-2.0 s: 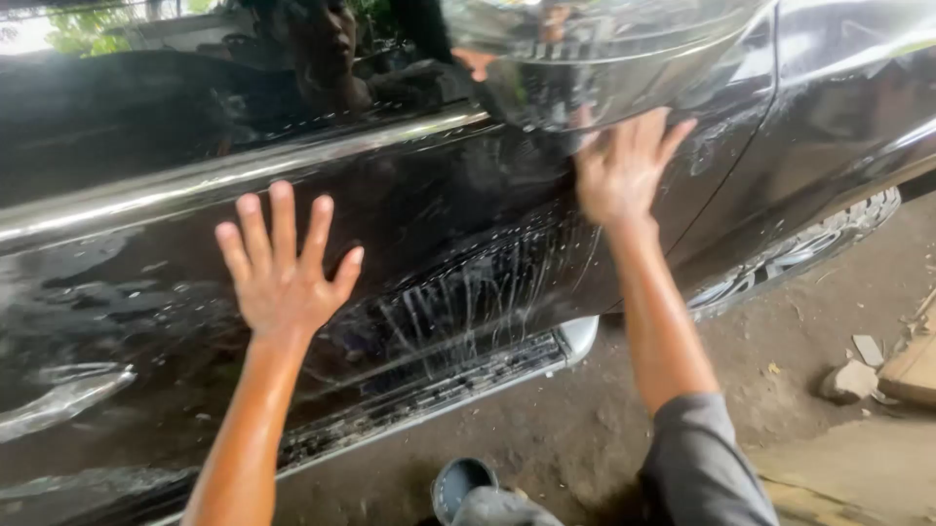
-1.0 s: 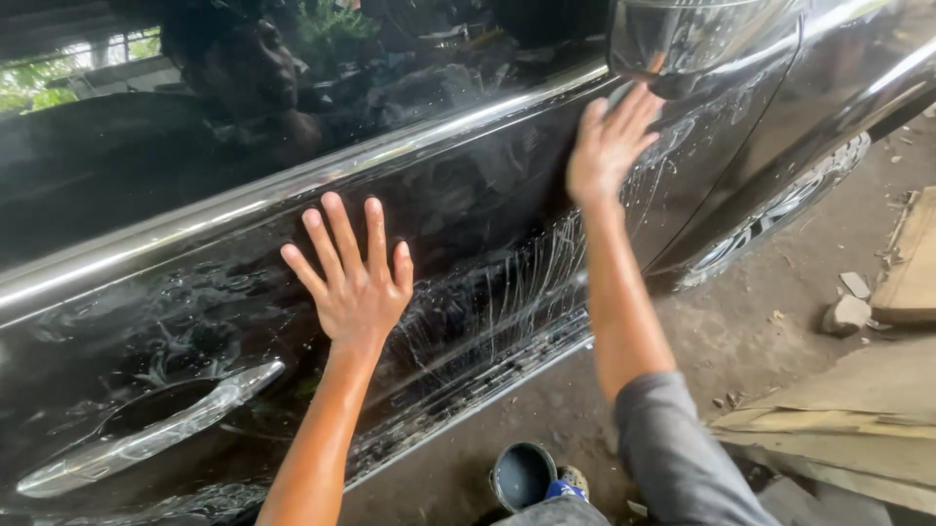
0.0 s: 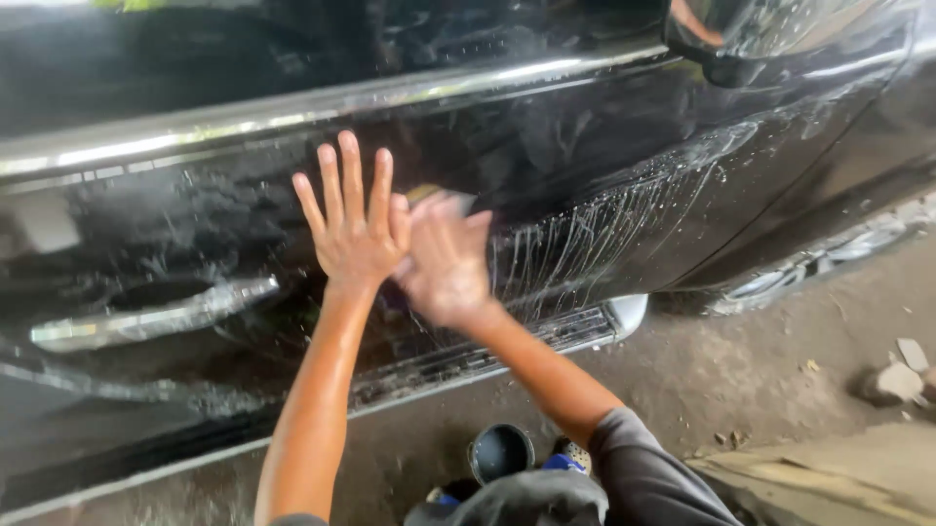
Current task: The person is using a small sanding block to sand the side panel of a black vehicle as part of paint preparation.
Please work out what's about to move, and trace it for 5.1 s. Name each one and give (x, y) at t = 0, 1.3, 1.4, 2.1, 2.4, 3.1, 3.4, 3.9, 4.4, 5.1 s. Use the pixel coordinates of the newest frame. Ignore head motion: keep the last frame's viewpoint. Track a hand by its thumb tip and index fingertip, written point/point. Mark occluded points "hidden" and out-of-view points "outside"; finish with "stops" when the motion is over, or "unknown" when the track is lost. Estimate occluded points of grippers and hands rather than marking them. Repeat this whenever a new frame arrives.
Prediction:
gray sandpaper-wrapped sanding block: (439, 209) (579, 232) (557, 236) (491, 137) (366, 153) (531, 113) (468, 148) (424, 230) (217, 223) (308, 184)
left hand: (395, 194)/(382, 147) (608, 251)/(530, 214) (554, 252)/(510, 217) (572, 112)/(514, 80) (437, 116)/(367, 106) (598, 126)/(547, 83) (532, 143)/(471, 118) (465, 203)/(394, 204) (271, 192)/(178, 192) (385, 198)/(319, 156)
right hand: (408, 258)/(421, 204) (629, 306)/(593, 254) (659, 277)/(623, 232) (673, 91)/(688, 65) (685, 93)/(704, 53) (698, 87)/(702, 55) (706, 78)/(709, 47) (706, 81)/(710, 71) (634, 116)/(627, 104) (620, 105)/(619, 101)

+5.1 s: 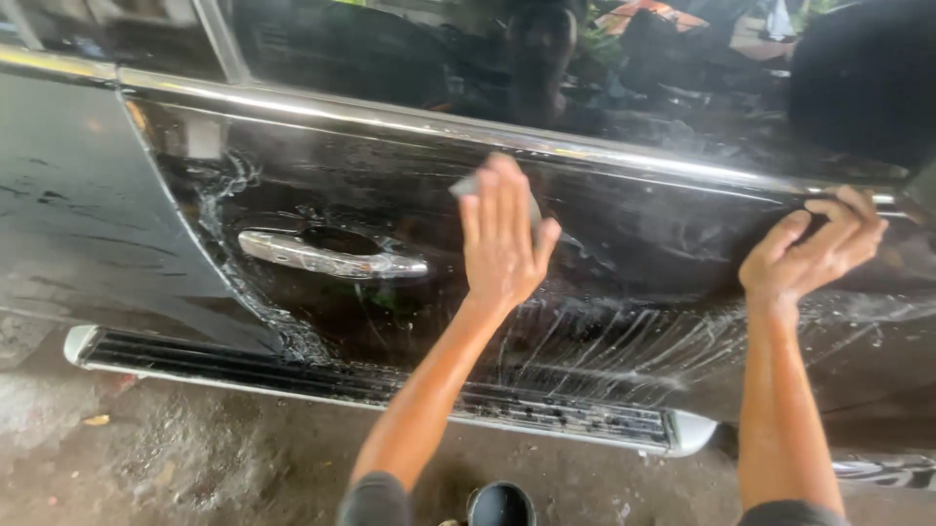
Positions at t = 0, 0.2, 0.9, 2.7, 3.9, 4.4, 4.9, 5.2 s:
gray sandpaper-wrapped sanding block: (494, 194) (483, 192) (450, 185) hidden hidden (203, 219) (205, 238) (206, 250)
left hand: (550, 226)/(513, 176) (355, 151)/(289, 122) (493, 207)/(443, 157) (278, 158)/(217, 157) (232, 132)/(169, 129) (239, 209)/(194, 173) (247, 174)/(194, 145) (238, 244)/(196, 211)
right hand: (807, 217)/(806, 212) (794, 218)/(798, 214) (785, 215)/(800, 204) unknown

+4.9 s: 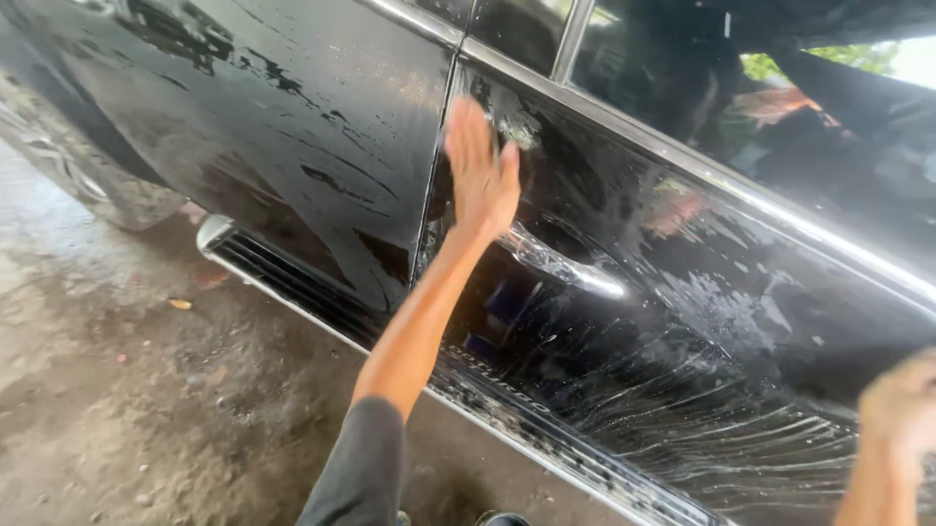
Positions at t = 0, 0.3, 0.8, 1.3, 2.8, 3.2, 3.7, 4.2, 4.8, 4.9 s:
gray sandpaper-wrapped sanding block: (452, 189) (451, 201) (461, 142) (461, 105) (451, 116) (440, 142) (444, 114) (426, 201) (451, 136) (452, 152)
left hand: (514, 147)/(474, 104) (488, 206)/(453, 163) (499, 153)/(457, 113) (501, 142)/(473, 86) (492, 162)/(498, 102) (476, 180)/(447, 130) (471, 166)/(447, 118) (461, 209)/(442, 159) (482, 182)/(458, 131) (477, 205)/(457, 155)
right hand: (907, 352)/(908, 372) (805, 270)/(833, 255) (809, 276)/(835, 257) (793, 280)/(825, 263) (735, 246)/(793, 239) (729, 243)/(786, 235) (724, 240)/(783, 234) (727, 239)/(785, 232) (729, 247)/(784, 240) (730, 248)/(785, 241)

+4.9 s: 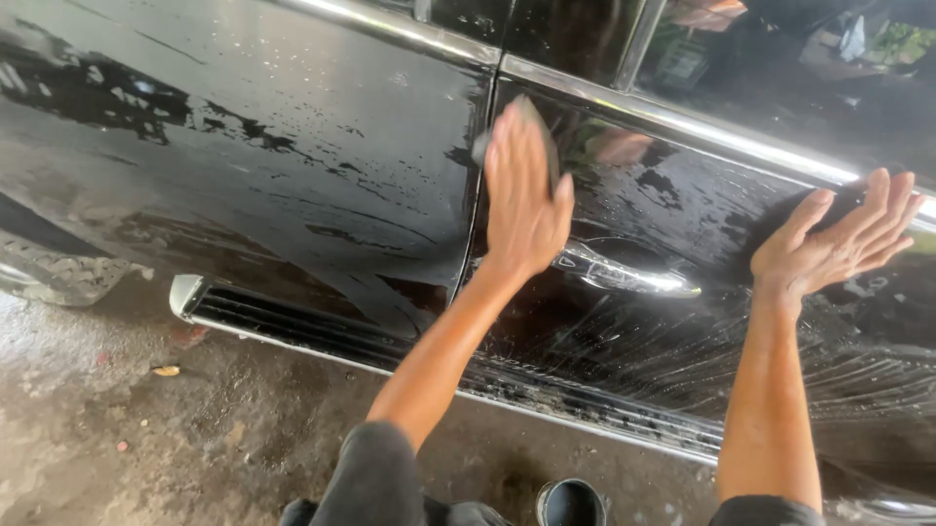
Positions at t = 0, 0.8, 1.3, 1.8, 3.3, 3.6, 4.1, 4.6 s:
gray sandpaper-wrapped sanding block: (516, 139) (520, 120) (569, 130) (515, 214) (496, 272) (516, 285) (573, 213) (701, 154)
left hand: (559, 194)/(520, 141) (558, 182)/(524, 127) (588, 182)/(589, 112) (550, 250)/(541, 197) (494, 288)/(513, 245) (487, 268)/(520, 235) (534, 152)/(573, 115) (530, 152)/(566, 115)
right hand: (826, 186)/(875, 167) (826, 188)/(874, 167) (837, 184)/(886, 164) (838, 184)/(890, 164) (561, 276)/(609, 227) (520, 287)/(534, 268) (564, 218)/(606, 183) (631, 182)/(685, 146)

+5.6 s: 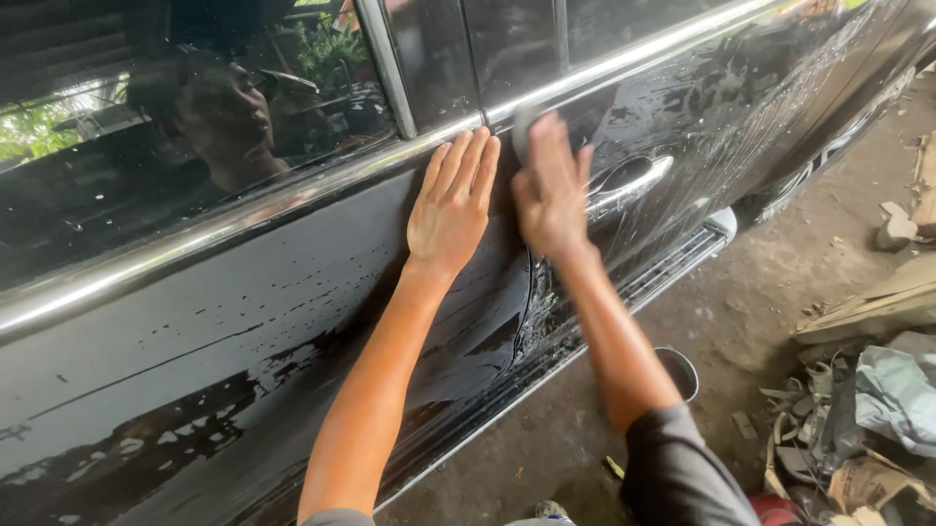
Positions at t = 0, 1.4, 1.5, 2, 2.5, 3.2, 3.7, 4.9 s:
gray sandpaper-wrapped sanding block: (532, 139) (513, 141) (590, 113) (553, 126) (485, 168) (507, 197) (498, 186) (533, 167)
left hand: (480, 182)/(490, 137) (469, 171)/(472, 130) (468, 171)/(471, 132) (468, 171)/(468, 134) (464, 172)/(464, 134) (485, 167)/(472, 132) (492, 170)/(472, 132) (492, 182)/(501, 138)
right hand: (539, 160)/(552, 112) (522, 183)/(529, 129) (567, 148)/(582, 98) (539, 168)/(549, 117) (511, 197)/(506, 137) (495, 227)/(511, 180) (490, 216)/(505, 163) (528, 193)/(553, 148)

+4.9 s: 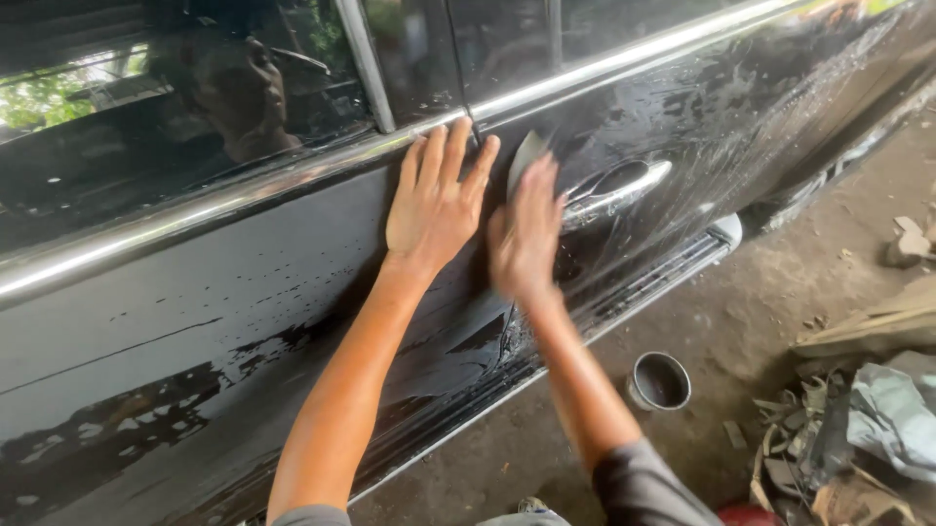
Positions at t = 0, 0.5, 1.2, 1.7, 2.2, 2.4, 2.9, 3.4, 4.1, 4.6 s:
gray sandpaper-wrapped sanding block: (528, 167) (543, 185) (520, 230) (526, 256) (530, 217) (525, 275) (530, 219) (519, 229) (506, 225) (519, 264)
left hand: (482, 180)/(492, 134) (493, 189)/(498, 140) (503, 193)/(494, 140) (504, 195)/(496, 144) (503, 195)/(495, 143) (502, 195)/(494, 143) (501, 194)/(493, 142) (498, 192)/(491, 141) (503, 190)/(490, 144) (502, 184)/(489, 139)
right hand: (522, 193)/(550, 148) (535, 208)/(565, 164) (530, 232)/(549, 191) (506, 272)/(535, 237) (510, 257)/(537, 218) (506, 285)/(531, 250) (513, 255)/(538, 215) (502, 269)/(525, 230) (488, 266)/(506, 227) (502, 286)/(521, 252)

